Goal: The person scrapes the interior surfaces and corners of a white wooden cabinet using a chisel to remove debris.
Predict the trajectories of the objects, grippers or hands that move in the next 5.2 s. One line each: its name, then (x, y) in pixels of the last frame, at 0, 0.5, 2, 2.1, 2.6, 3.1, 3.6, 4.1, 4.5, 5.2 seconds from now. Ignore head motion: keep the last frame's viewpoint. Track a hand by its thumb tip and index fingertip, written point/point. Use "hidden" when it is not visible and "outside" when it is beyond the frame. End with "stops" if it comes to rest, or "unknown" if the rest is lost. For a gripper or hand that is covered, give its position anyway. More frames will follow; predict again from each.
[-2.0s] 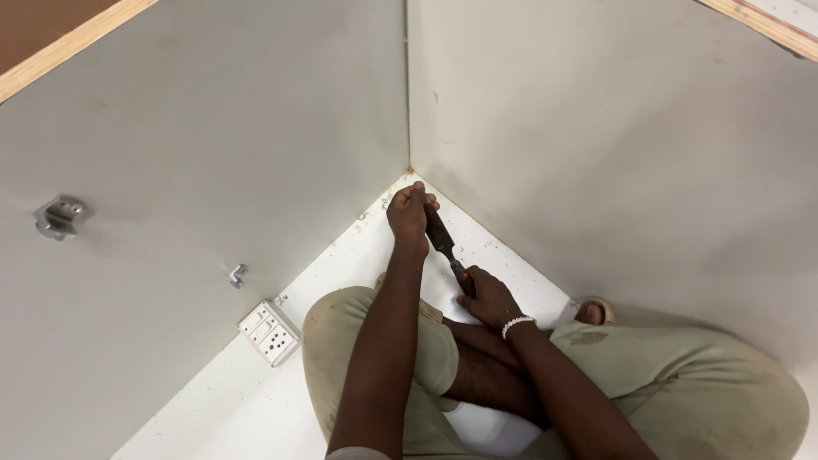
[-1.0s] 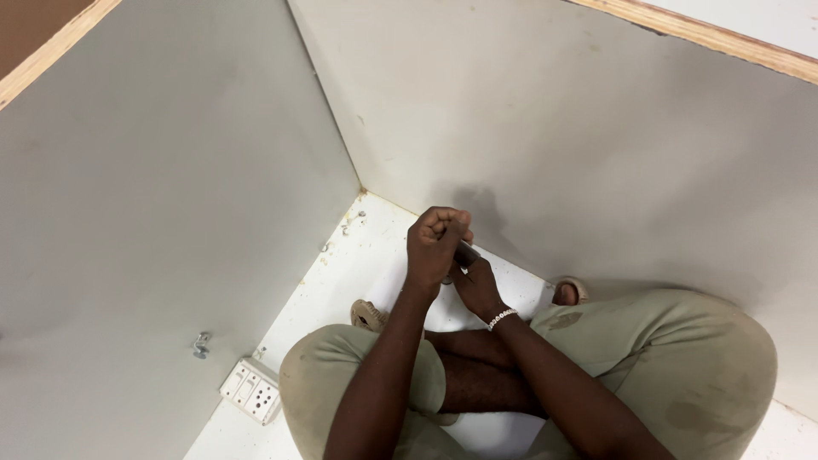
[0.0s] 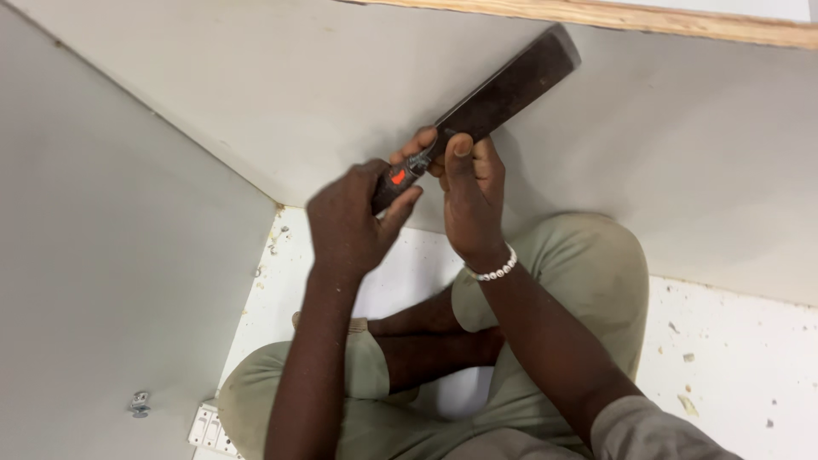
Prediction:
wide dark chisel with red-marked handle: (455, 130) (566, 128) outside outside outside outside outside outside outside outside
left hand: (420, 196)/(385, 171) (484, 182)/(446, 140) (789, 189)/(721, 139) (763, 187)/(684, 149) outside/(582, 62) outside/(760, 23) outside outside outside outside
right hand: (460, 144)/(426, 142) (569, 146)/(516, 135) outside outside/(810, 147) outside/(759, 88) outside outside outside outside outside

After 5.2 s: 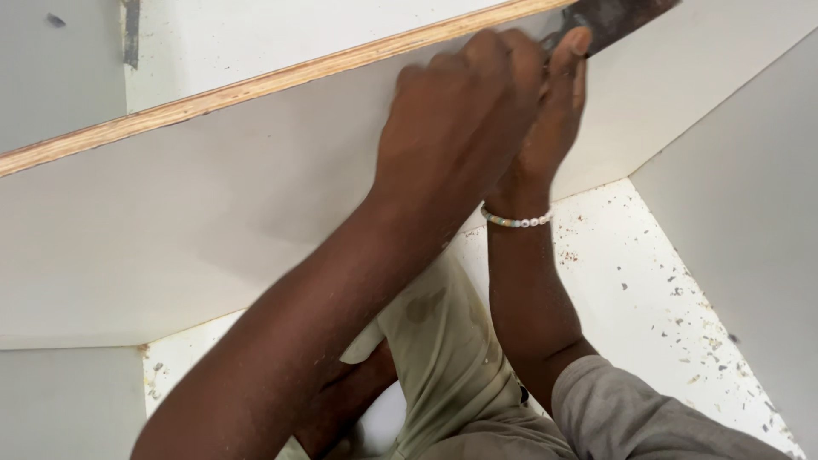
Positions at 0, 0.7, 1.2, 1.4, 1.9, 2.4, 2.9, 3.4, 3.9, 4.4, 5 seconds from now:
wide dark chisel with red-marked handle: (575, 20) (519, 58) (367, 130) (314, 156) (590, 50) (611, 40) (578, 73) (514, 202) (263, 236) (173, 276) (179, 281)
left hand: (504, 85)/(486, 59) (432, 133)/(433, 86) (340, 224)/(306, 174) (299, 233)/(260, 189) (482, 126)/(524, 83) (497, 118)/(550, 65) (489, 166)/(515, 113) (481, 269)/(472, 226) (253, 252)/(228, 228) (110, 351)/(3, 325) (127, 413)/(109, 364)
right hand: (574, 50)/(524, 57) (516, 81)/(479, 92) (367, 151)/(338, 159) (317, 176)/(295, 187) (588, 74)/(540, 84) (613, 64)/(565, 70) (602, 92)/(551, 95) (474, 244)/(468, 231) (278, 268)/(290, 251) (193, 300)/(205, 289) (199, 301)/(208, 299)

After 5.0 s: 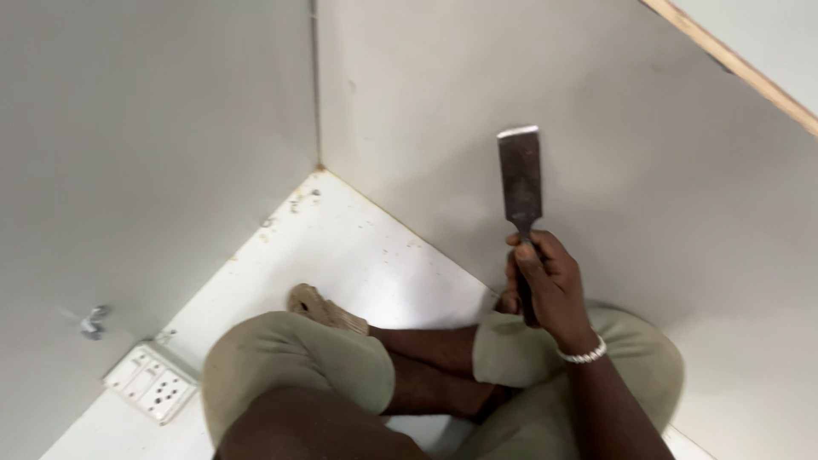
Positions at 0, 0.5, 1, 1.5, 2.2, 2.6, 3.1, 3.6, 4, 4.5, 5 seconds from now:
wide dark chisel with red-marked handle: (524, 215) (521, 229) (551, 233) (535, 239) (706, 205) (695, 199) (700, 207) (707, 223) (592, 104) (510, 80) (546, 81)
left hand: (491, 291)/(483, 231) (503, 282)/(480, 221) (571, 269)/(525, 182) (542, 204)/(537, 182) (638, 268)/(680, 168) (633, 258)/(673, 153) (636, 277)/(679, 155) (644, 293)/(705, 164) (556, 199)/(572, 51) (513, 188)/(502, 62) (528, 208)/(526, 91)
right hand: (526, 246)/(510, 244) (519, 255)/(505, 254) (542, 280)/(542, 247) (531, 309)/(535, 271) (704, 292)/(757, 259) (703, 293)/(749, 257) (708, 313)/(747, 278) (709, 330)/(757, 289) (611, 224)/(643, 168) (521, 143)/(521, 43) (540, 133)/(533, 33)

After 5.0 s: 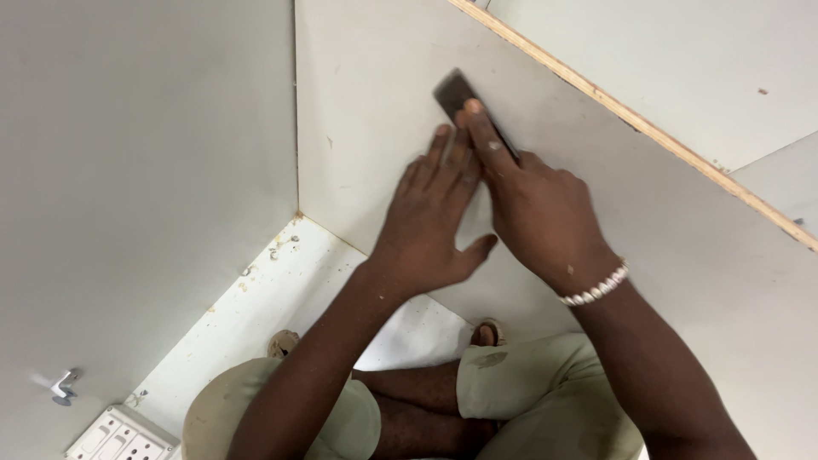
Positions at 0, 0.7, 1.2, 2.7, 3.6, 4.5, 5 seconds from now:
wide dark chisel with red-marked handle: (492, 135) (503, 112) (379, 76) (491, 226) (597, 265) (646, 302) (703, 318)
left hand: (489, 242)/(477, 144) (482, 220)/(484, 127) (400, 178)/(364, 75) (457, 270)/(487, 213) (519, 304)/(571, 258) (618, 319)/(586, 311) (681, 320)/(663, 313)
right hand: (493, 178)/(477, 100) (493, 161)/(488, 71) (397, 118)/(345, 34) (477, 241)/(500, 196) (575, 266)/(632, 245) (698, 305)/(739, 291) (737, 331)/(701, 325)

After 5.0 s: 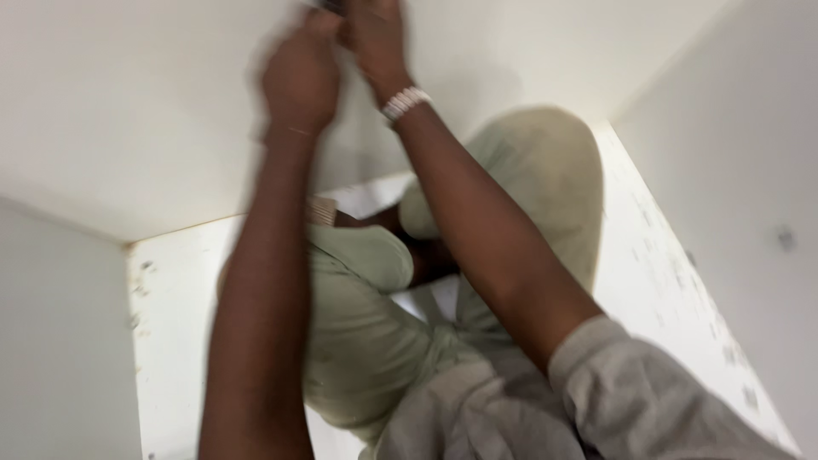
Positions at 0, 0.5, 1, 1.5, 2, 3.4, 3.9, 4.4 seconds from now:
wide dark chisel with red-marked handle: (332, 6) outside outside outside outside outside outside (799, 13)
left hand: (316, 27)/(316, 34) (331, 69)/(320, 78) outside outside outside (744, 3)/outside (753, 16)/outside outside
right hand: outside/(347, 12) (255, 5)/outside outside outside outside outside (722, 3)/outside outside/(779, 4)

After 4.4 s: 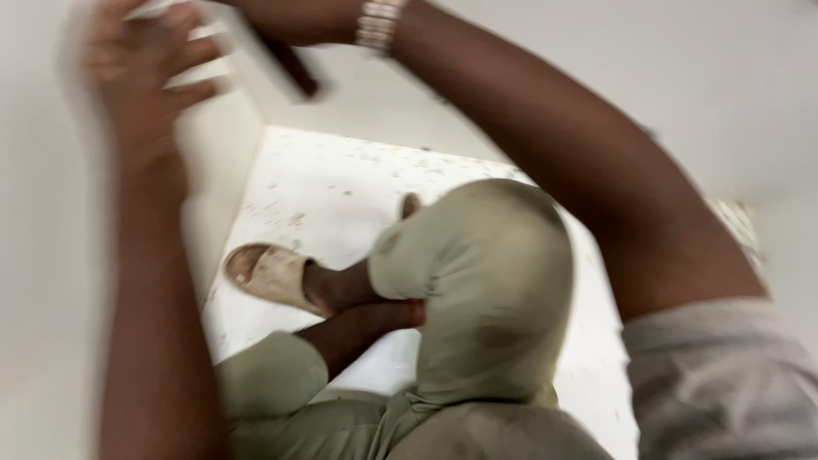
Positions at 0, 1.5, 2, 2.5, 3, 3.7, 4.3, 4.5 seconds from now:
wide dark chisel with red-marked handle: (262, 32) outside outside outside outside outside outside outside
left hand: (194, 45)/outside outside outside (381, 11)/outside outside outside (270, 4)/outside (260, 18)/outside
right hand: (229, 26)/(242, 33) outside outside outside outside outside (308, 27)/outside (320, 55)/outside

